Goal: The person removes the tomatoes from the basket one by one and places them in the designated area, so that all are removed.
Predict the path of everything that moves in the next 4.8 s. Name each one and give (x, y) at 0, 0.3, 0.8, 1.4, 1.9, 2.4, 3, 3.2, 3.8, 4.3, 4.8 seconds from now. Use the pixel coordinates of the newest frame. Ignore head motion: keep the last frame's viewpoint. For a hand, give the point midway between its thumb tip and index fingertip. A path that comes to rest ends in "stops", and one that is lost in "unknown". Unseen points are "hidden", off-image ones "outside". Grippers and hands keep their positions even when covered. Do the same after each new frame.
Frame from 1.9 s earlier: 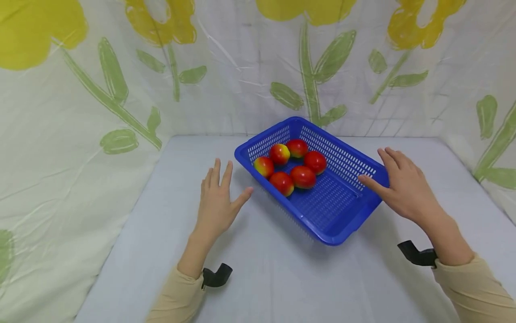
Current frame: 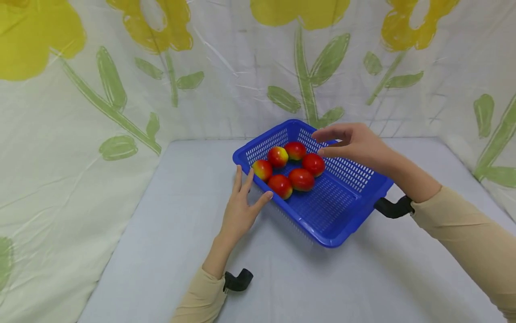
right hand: (313, 146) (296, 154) (284, 167) (278, 177) (277, 183) (274, 187) (276, 188) (277, 189) (276, 187) (275, 182) (276, 181)

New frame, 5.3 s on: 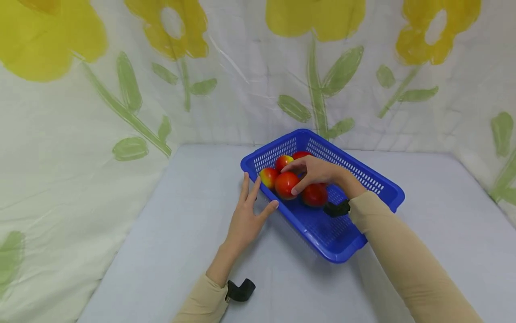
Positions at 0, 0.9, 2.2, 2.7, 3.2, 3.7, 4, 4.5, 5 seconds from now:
red and yellow tomato: (287, 186) (302, 169) (344, 170) (372, 166) (404, 175) (433, 183) (423, 188) (410, 190) (406, 190)
right hand: (283, 183) (298, 167) (341, 165) (370, 162) (402, 170) (432, 177) (420, 183) (407, 188) (403, 189)

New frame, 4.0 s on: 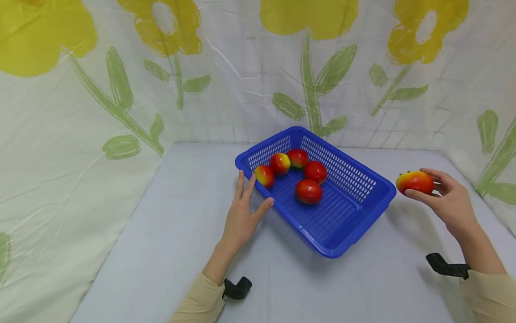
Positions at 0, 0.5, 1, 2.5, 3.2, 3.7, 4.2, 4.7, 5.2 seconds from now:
red and yellow tomato: (414, 184) (402, 186) (398, 186) (398, 190) stops
right hand: (411, 179) (399, 184) (395, 186) (396, 189) (396, 189) (405, 181) (403, 176) (401, 168) (379, 155)

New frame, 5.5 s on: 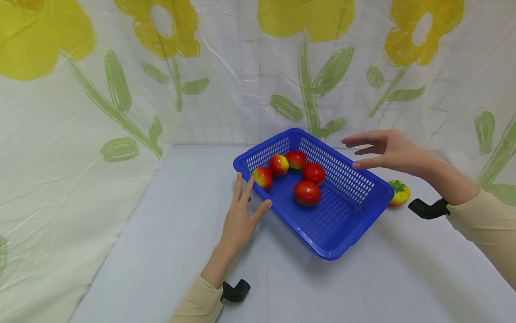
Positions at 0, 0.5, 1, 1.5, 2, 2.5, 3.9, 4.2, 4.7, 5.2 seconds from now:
red and yellow tomato: (307, 193) (307, 193) (307, 193) (305, 194) (295, 191) (291, 190) (287, 185) stops
right hand: (346, 155) (307, 163) (297, 178) (295, 186) (286, 183) (281, 184) (280, 182) (280, 180) stops

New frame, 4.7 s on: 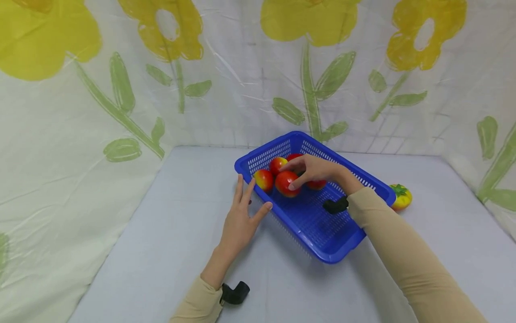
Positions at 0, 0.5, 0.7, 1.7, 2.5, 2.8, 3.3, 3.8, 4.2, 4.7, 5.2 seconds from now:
red and yellow tomato: (288, 184) (288, 184) (289, 184) (303, 168) (322, 174) (327, 177) (339, 181) (355, 182) (372, 181) (411, 189) (443, 197)
right hand: (282, 179) (282, 179) (282, 180) (295, 165) (315, 170) (321, 175) (335, 177) (350, 178) (368, 177) (411, 186) (443, 193)

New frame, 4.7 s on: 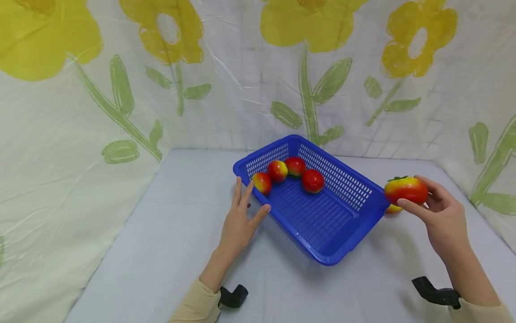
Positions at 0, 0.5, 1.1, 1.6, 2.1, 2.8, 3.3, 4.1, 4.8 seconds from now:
red and yellow tomato: (406, 191) (437, 200) (427, 203) (423, 205) (422, 207) (421, 206) stops
right hand: (406, 188) (437, 196) (430, 201) (422, 202) (425, 204) (425, 202) (427, 203) (435, 203) (434, 204)

